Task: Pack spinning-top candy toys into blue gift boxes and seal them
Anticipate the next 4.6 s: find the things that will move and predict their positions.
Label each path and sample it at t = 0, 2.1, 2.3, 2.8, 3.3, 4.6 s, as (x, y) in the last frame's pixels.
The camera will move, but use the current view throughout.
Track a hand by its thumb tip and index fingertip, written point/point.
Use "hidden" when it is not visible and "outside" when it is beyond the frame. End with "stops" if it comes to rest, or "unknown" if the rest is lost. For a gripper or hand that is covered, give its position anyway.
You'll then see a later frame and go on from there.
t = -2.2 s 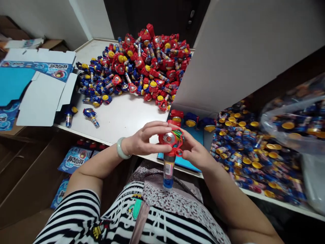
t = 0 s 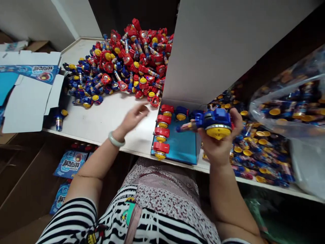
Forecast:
blue spinning-top candy toy: hidden (126, 118) (124, 117) (204, 125) (185, 141) (177, 139)
blue spinning-top candy toy: hidden (113, 114) (113, 114) (113, 122) (108, 114) (202, 132)
left hand: (147, 112)/(147, 107) (126, 125)/(126, 116) (126, 121)/(128, 113) (116, 123)/(112, 111) (113, 123)/(108, 112) (199, 119)/(206, 117)

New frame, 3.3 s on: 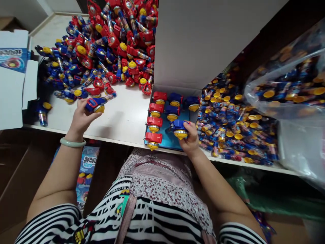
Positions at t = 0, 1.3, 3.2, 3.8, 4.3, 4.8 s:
blue spinning-top candy toy: (179, 129) (171, 128) stops
blue spinning-top candy toy: (96, 105) (195, 119) hidden hidden (191, 115) (191, 115)
blue spinning-top candy toy: hidden hidden (110, 73) (127, 97) (222, 113) (198, 141)
left hand: (102, 115)/(96, 103) (193, 105)/(200, 103) (127, 78)/(122, 78) (132, 87)/(134, 85) (117, 99)/(113, 89) (103, 91)/(98, 87)
right hand: (178, 134)/(184, 125) (195, 123)/(198, 111) (167, 106)/(160, 93) (131, 98)/(113, 82) (256, 123)/(248, 89) (205, 145)/(210, 126)

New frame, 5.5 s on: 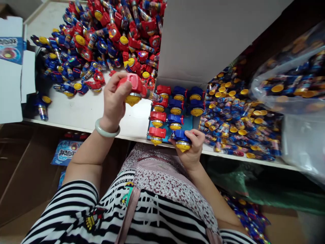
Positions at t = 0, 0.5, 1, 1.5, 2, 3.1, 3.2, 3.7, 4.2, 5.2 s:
blue spinning-top candy toy: (181, 140) (173, 139) (177, 138) stops
red spinning-top candy toy: (135, 89) (158, 94) (226, 119) (205, 122) (208, 123) (208, 127) stops
red spinning-top candy toy: hidden hidden hidden (136, 81) (136, 81) (219, 130) (232, 136) (206, 143) (192, 142) (193, 138)
blue gift box with lid: (175, 117) (175, 117) (175, 117) (175, 117) (175, 117) (175, 117) (175, 117) (175, 117) (175, 117) (181, 104)
left hand: (127, 76)/(131, 78) (158, 79)/(157, 80) (163, 73)/(155, 71) (137, 83)/(133, 80) (140, 86)/(138, 79) (239, 127)/(232, 108) (226, 117)/(223, 97) (190, 127)/(201, 129) (190, 129)/(204, 126) (172, 70)/(168, 53)
right hand: (174, 138)/(187, 131) (171, 145)/(178, 129) (210, 126)/(233, 107) (199, 128)/(208, 114) (200, 127)/(216, 115) (206, 141)/(227, 109) (207, 141)/(233, 118) (194, 142)/(216, 135) (186, 148)/(197, 136) (232, 73)/(236, 61)

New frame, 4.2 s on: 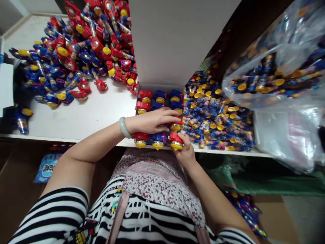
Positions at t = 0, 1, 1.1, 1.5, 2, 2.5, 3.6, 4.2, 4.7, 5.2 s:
red spinning-top candy toy: (141, 140) (141, 140) (141, 140) (141, 140) (141, 140) (141, 140) (141, 140) (141, 140) (140, 131) (116, 145)
blue spinning-top candy toy: (158, 140) (158, 140) (158, 140) (158, 140) (158, 140) (158, 140) (158, 140) (158, 140) (156, 134) (133, 133)
red spinning-top candy toy: (176, 141) (176, 137) (176, 137) (176, 137) (176, 137) (176, 137) (176, 137) (176, 137) (176, 137) (146, 123)
blue gift box with lid: (159, 117) (162, 106) (161, 104) (162, 109) (161, 112) (161, 109) (159, 106) (158, 107) (161, 109) (113, 113)
left hand: (170, 128)/(181, 124) (146, 76)/(142, 62) (143, 78)/(137, 70) (142, 115)/(139, 98) (138, 124)/(139, 101) (138, 125)/(140, 103) (132, 112)/(134, 106) (129, 93)/(132, 89) (139, 71)/(150, 82) (58, 87)/(79, 89)
right hand: (171, 147)/(178, 134) (197, 77)/(199, 66) (196, 79)/(199, 69) (186, 123)/(186, 100) (183, 126)/(183, 107) (178, 126)/(181, 111) (187, 120)/(185, 113) (188, 129)/(187, 116) (177, 142)/(172, 138) (148, 128)/(146, 126)

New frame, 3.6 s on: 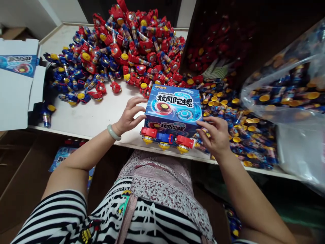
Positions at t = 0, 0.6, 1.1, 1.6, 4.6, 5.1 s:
red spinning-top candy toy: (148, 134) (148, 134) (150, 136) (126, 147) hidden hidden
blue spinning-top candy toy: (165, 140) (165, 140) (166, 142) (142, 138) hidden hidden
red spinning-top candy toy: (184, 144) (184, 144) (186, 145) (156, 128) hidden hidden
blue gift box with lid: (172, 113) (171, 114) (173, 116) (126, 116) (163, 128) (163, 128)
left hand: (145, 117)/(146, 111) (144, 98)/(146, 95) (154, 77)/(163, 88) (81, 90)/(97, 92) unknown
right hand: (200, 129)/(198, 122) (200, 139)/(200, 125) (186, 151)/(181, 146) (157, 133)/(155, 131) outside unknown

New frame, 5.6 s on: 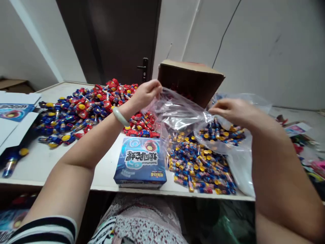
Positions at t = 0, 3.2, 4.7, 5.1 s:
clear plastic sleeve bag: (175, 112) (144, 126) (143, 125) (142, 126)
left hand: (165, 92)/(166, 97) (127, 147)/(125, 143) (123, 139)/(124, 139) (124, 135)/(123, 139)
right hand: (204, 99)/(209, 97) (161, 147)/(161, 143) (163, 139)/(162, 139) (160, 139)/(162, 139)

